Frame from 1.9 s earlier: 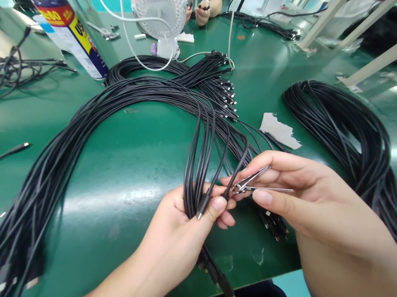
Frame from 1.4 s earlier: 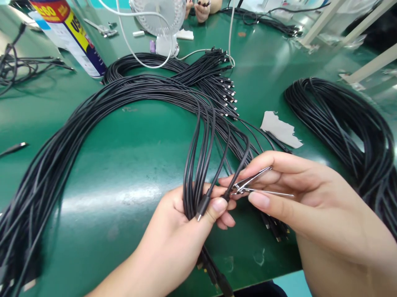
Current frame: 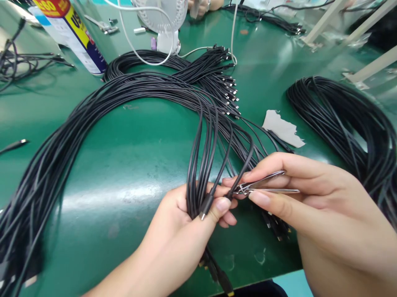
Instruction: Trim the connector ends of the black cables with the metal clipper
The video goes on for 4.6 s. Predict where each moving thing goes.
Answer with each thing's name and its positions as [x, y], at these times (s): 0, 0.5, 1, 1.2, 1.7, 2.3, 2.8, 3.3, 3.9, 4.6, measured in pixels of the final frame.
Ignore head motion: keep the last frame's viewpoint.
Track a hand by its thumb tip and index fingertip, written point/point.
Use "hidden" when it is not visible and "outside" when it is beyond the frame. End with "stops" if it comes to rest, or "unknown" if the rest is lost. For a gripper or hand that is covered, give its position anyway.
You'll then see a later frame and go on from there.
metal nail clipper: [256, 186] [276, 182] [319, 160] [303, 153] [253, 179] [245, 183] [247, 186] [250, 181] [241, 175] [242, 177]
bunch of black cables: [200, 167] [201, 166] [210, 167] [212, 167] [198, 161] [198, 165] [199, 165] [199, 166] [204, 164] [206, 168]
single black cable: [246, 163] [244, 159] [297, 187] [287, 176] hidden hidden hidden hidden hidden hidden
single black cable: hidden hidden hidden hidden [222, 152] [229, 155] [230, 155] [230, 155] [229, 150] [233, 153]
left hand: [232, 195]/[235, 196] [236, 196]/[235, 198] [259, 230]/[241, 209] [250, 208]/[244, 209] [246, 210]/[214, 209] [244, 209]/[218, 213] [243, 206]/[217, 211] [245, 210]/[226, 216] [233, 195]/[246, 200] [237, 196]/[246, 201]
right hand: [241, 194]/[246, 190] [263, 184]/[263, 184] [290, 163]/[292, 163] [274, 154]/[277, 154] [243, 186]/[252, 179] [231, 194]/[240, 179] [232, 197]/[241, 182] [238, 187]/[248, 179] [234, 180]/[245, 167] [233, 181]/[238, 169]

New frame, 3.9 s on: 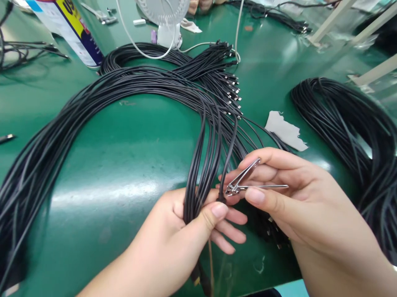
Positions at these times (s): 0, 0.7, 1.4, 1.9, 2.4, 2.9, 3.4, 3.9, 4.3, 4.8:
metal nail clipper: [243, 182] [245, 185] [272, 181] [280, 161] [287, 171] [255, 199] [285, 166] [294, 157] [278, 167] [270, 196]
bunch of black cables: [203, 167] [205, 171] [206, 170] [212, 176] [220, 182] [219, 182] [215, 182] [209, 179] [206, 176] [189, 170]
single black cable: [230, 153] [235, 157] [234, 155] [279, 195] hidden hidden hidden hidden hidden hidden
single black cable: hidden hidden hidden hidden hidden hidden [250, 199] [253, 189] [250, 184] [244, 152]
left hand: [234, 202]/[248, 208] [238, 204]/[247, 209] [248, 211]/[243, 211] [245, 240]/[246, 209] [269, 281]/[261, 230] [260, 262]/[250, 234] [272, 255]/[262, 238] [264, 254]/[248, 244] [269, 245]/[251, 227] [251, 227]/[249, 228]
right hand: [236, 188]/[248, 174] [234, 189]/[240, 176] [269, 184]/[267, 170] [261, 168]/[271, 165] [277, 174]/[284, 163] [265, 215]/[253, 197] [268, 175]/[277, 165] [274, 165]/[302, 151] [257, 178]/[289, 156] [266, 208]/[269, 184]

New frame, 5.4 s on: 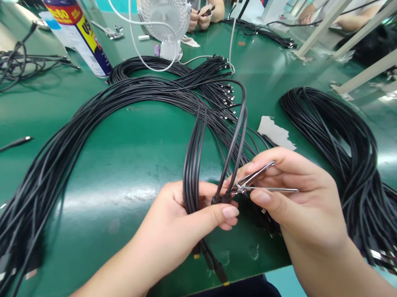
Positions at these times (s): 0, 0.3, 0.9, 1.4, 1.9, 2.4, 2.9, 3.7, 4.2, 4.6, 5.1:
metal nail clipper: [253, 181] [252, 183] [254, 190] [251, 192] [250, 194] [303, 185] [304, 233] [304, 256] [298, 251] [248, 180] [290, 181]
bunch of black cables: [192, 163] [194, 163] [195, 162] [193, 161] [192, 162] [197, 160] [205, 171] [203, 173] [218, 194] [212, 183] [217, 185]
single black cable: [242, 147] [241, 145] [240, 149] [239, 148] [238, 147] [235, 151] [243, 162] [236, 161] [261, 181] [241, 200] [260, 205]
left hand: [242, 209]/[239, 214] [242, 209]/[242, 212] [250, 221]/[215, 203] [244, 207]/[211, 200] [242, 212]/[210, 199] [258, 211]/[218, 198] [263, 220]/[237, 213] [251, 213]/[228, 201] [306, 276]/[241, 227] [268, 252]/[241, 225] [270, 253]/[253, 222]
right hand: [247, 190]/[250, 175] [239, 189]/[249, 178] [239, 203]/[250, 182] [234, 205]/[245, 186] [233, 204]/[237, 191] [302, 201]/[295, 176] unknown

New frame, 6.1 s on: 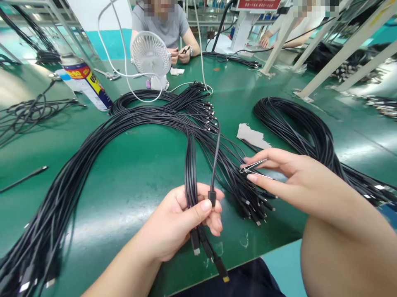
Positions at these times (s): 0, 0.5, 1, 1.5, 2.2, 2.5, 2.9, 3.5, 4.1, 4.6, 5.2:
metal nail clipper: [253, 167] [230, 153] [225, 154] [221, 165] [213, 161] [216, 161] [214, 161] [213, 160] [213, 161] [214, 162] [217, 162]
bunch of black cables: [191, 172] [185, 165] stops
single black cable: [216, 155] [207, 143] [217, 143] [211, 141] [211, 139] [213, 139] stops
left hand: [223, 202]/[222, 201] [206, 180]/[211, 187] [205, 179]/[213, 189] [201, 176]/[208, 180] [204, 174]/[209, 177] [205, 178]/[209, 181] [206, 177]/[210, 187] [206, 176]/[209, 191] [207, 176]/[210, 189] [208, 177]/[210, 192] [212, 182]/[209, 185]
right hand: [245, 177]/[247, 170] [219, 163]/[223, 155] [220, 164]/[223, 157] [213, 173]/[216, 165] [212, 171]/[210, 160] [223, 163]/[216, 151] [218, 166]/[213, 153] [217, 166]/[213, 153] [217, 165]/[214, 152] [216, 167]/[213, 154] [219, 166]/[215, 155]

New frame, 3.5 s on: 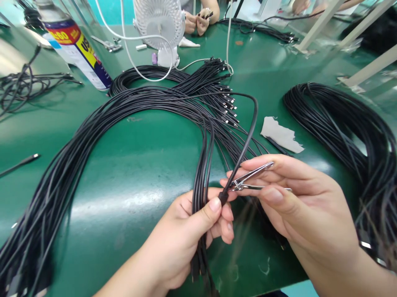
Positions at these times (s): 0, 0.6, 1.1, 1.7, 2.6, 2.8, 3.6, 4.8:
metal nail clipper: [251, 179] [250, 181] [252, 182] [256, 183] [251, 189] [252, 188] [250, 190] [279, 182]
bunch of black cables: [202, 172] [202, 172] [202, 172] [202, 175] [192, 172] [191, 172] [191, 172] [203, 175]
single black cable: [248, 142] [248, 142] [248, 143] [251, 145] [247, 145] [247, 145] [250, 145] [258, 151]
left hand: [233, 196]/[233, 213] [234, 196]/[235, 212] [236, 198]/[235, 217] [243, 208]/[234, 207] [234, 202]/[219, 199] [236, 203]/[221, 200] [233, 204]/[220, 200] [257, 221]/[236, 210]
right hand: [257, 189]/[250, 166] [257, 189]/[252, 166] [255, 191]/[251, 169] [262, 191]/[253, 169] [250, 203]/[254, 177] [258, 207]/[259, 177] [250, 207]/[254, 177] [305, 209]/[285, 168]

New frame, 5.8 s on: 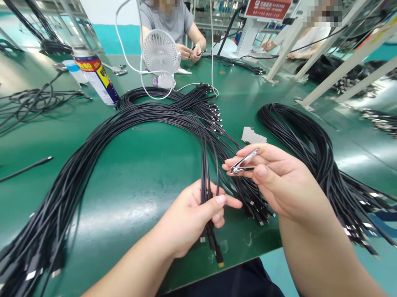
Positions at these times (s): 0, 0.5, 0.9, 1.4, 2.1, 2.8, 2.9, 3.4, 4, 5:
metal nail clipper: [244, 163] [238, 175] [245, 166] [241, 172] [235, 175] [235, 175] [236, 175] [236, 176] [244, 172] [234, 177]
bunch of black cables: [205, 173] [206, 176] [207, 175] [198, 171] [198, 172] [198, 172] [198, 172] [197, 171] [202, 173] [196, 169]
single black cable: hidden [226, 196] [234, 183] [221, 159] [226, 158] [227, 158] [227, 158] [227, 157] [229, 159] [225, 157]
left hand: [236, 193]/[224, 196] [239, 196]/[236, 200] [237, 192]/[241, 205] [238, 197]/[231, 194] [237, 197]/[234, 197] [238, 197]/[233, 196] [239, 198]/[233, 196] [245, 202]/[232, 194] [237, 194]/[233, 194] [241, 205]/[213, 197]
right hand: [248, 168]/[239, 159] [246, 184]/[237, 165] [231, 179]/[237, 160] [249, 181]/[242, 160] [241, 187]/[235, 165] [241, 184]/[234, 165] [241, 184]/[235, 166] [239, 184]/[235, 167] [249, 171]/[243, 164] [237, 189]/[233, 167]

